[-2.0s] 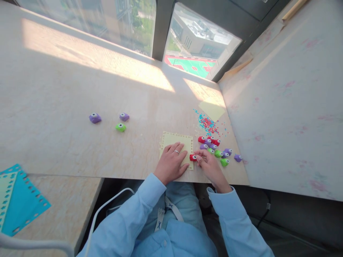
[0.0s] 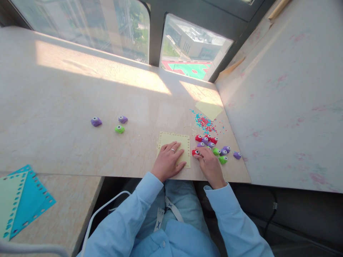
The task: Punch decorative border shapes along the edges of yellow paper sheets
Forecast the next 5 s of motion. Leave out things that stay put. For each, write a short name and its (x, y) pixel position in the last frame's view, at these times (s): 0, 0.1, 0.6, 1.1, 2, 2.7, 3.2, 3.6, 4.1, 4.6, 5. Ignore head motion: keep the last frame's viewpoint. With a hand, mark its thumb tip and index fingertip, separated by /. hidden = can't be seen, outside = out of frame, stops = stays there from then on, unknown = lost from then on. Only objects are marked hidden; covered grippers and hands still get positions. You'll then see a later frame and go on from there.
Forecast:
green craft punch: (120, 129) (120, 129) (120, 129) (120, 129) (120, 129) (120, 129) (123, 138) (149, 155) (157, 155) stops
left hand: (185, 163)/(184, 153) (185, 163)/(184, 153) (186, 164)/(185, 152) (186, 163)/(184, 152) (186, 160)/(184, 151) (122, 138)/(113, 130) (125, 140)/(124, 136) (150, 157)/(149, 154) (160, 159)/(159, 153) (160, 158)/(158, 153) (159, 155)/(158, 151)
right hand: (198, 154)/(193, 149) (200, 155)/(195, 150) (194, 159)/(190, 159) (193, 164)/(191, 159) (199, 163)/(197, 156) (197, 165)/(194, 161) (197, 165)/(195, 161) (197, 166)/(194, 161) (189, 165)/(188, 160) (200, 151)/(195, 148) (192, 151)/(190, 153)

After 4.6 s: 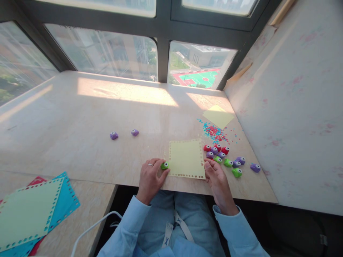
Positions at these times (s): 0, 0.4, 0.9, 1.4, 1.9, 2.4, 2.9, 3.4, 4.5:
green craft punch: (165, 166) (164, 165) (166, 165) (167, 164) (166, 161) stops
left hand: (167, 169)/(166, 163) (166, 165)/(165, 162) (168, 164)/(166, 160) (167, 164)/(167, 162) (167, 160)/(167, 156) (169, 160)/(166, 156) stops
right hand: (206, 163)/(204, 159) (200, 162)/(198, 163) (205, 162)/(202, 163) (204, 163)/(200, 164) (202, 162)/(198, 162) (203, 163)/(199, 163) stops

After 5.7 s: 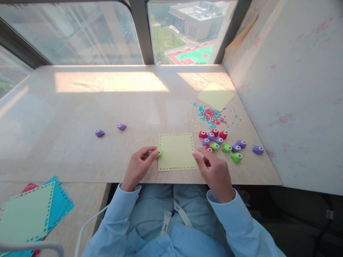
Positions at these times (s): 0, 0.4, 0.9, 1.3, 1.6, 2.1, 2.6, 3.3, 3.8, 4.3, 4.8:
green craft punch: (160, 153) (159, 153) (159, 152) (159, 152) (159, 152) (160, 153) (160, 153) (159, 155) (157, 153) (153, 152) (154, 152)
left hand: (159, 151)/(158, 149) (162, 148)/(159, 148) (159, 151)/(157, 152) (160, 150)/(158, 150) (161, 151)/(158, 151) (161, 152)/(156, 152) (160, 156)/(157, 153) (164, 157)/(155, 151) (160, 152)/(153, 148) (151, 155)/(155, 150) (150, 156)/(156, 149)
right hand: (194, 154)/(196, 150) (173, 159)/(169, 156) (173, 158)/(169, 154) (173, 159)/(169, 153) (172, 160)/(168, 153) (174, 159)/(170, 153) (179, 157)/(174, 156) (180, 156)/(175, 156) (180, 156)/(176, 156) (191, 154)/(182, 150) (191, 160)/(179, 151)

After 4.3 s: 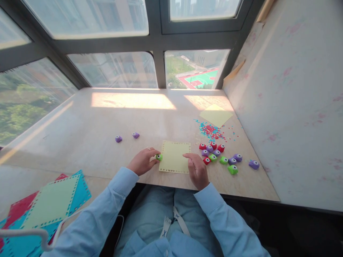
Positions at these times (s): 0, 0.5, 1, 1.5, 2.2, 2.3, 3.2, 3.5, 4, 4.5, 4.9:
green craft punch: (159, 157) (160, 158) (155, 155) (158, 156) (184, 172) (187, 171) (201, 168) (197, 166) stops
left hand: (158, 160)/(161, 156) (156, 160)/(162, 155) (152, 157)/(157, 153) (160, 158)/(158, 157) (185, 175)/(183, 173) (186, 177)/(186, 173) (192, 177)/(188, 165) stops
right hand: (190, 160)/(184, 157) (191, 168)/(181, 157) (188, 166)/(177, 159) (191, 165)/(186, 161) (187, 177)/(188, 171) (189, 177)/(191, 171) (204, 171)/(200, 164) (201, 169)/(196, 162) stops

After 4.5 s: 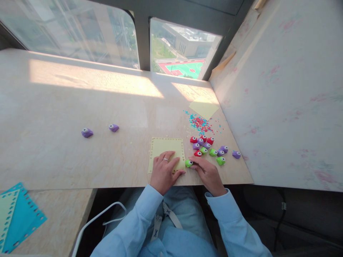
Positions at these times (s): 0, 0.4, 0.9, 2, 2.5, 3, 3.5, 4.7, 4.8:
left hand: (184, 170)/(180, 160) (184, 171)/(180, 160) (184, 171)/(180, 160) (182, 174)/(182, 166) (181, 174)/(183, 166) (180, 174)/(182, 168) stops
right hand: (194, 164)/(189, 159) (194, 164)/(188, 159) (192, 163)/(186, 157) (191, 167)/(186, 160) (188, 169)/(185, 162) (189, 166)/(186, 161) (189, 166)/(186, 161) (186, 160)/(190, 162) (185, 160)/(190, 162)

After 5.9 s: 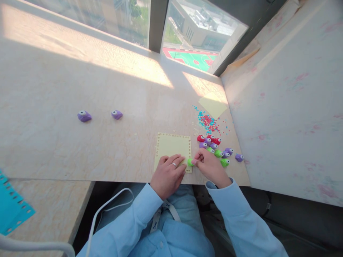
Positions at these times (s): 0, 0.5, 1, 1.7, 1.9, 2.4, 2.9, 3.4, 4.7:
green craft punch: (190, 163) (190, 163) (189, 162) (203, 162) stops
purple craft punch: (117, 114) (117, 114) (117, 114) (117, 114) (117, 114) (117, 114) (117, 114) (117, 123) (151, 161)
left hand: (185, 171)/(188, 168) (184, 171)/(188, 168) (185, 172)/(187, 169) (184, 172)/(187, 170) (184, 172)/(187, 168) (175, 161)/(181, 158) (116, 121)/(111, 108) (118, 124)/(115, 123) (155, 164)/(155, 157)
right hand: (193, 161)/(195, 160) (194, 161)/(196, 159) (191, 162)/(191, 160) (206, 163)/(202, 157) (204, 165)/(202, 158) (201, 176)/(194, 170) (203, 177)/(199, 181) (200, 177)/(194, 176) (195, 177)/(195, 164)

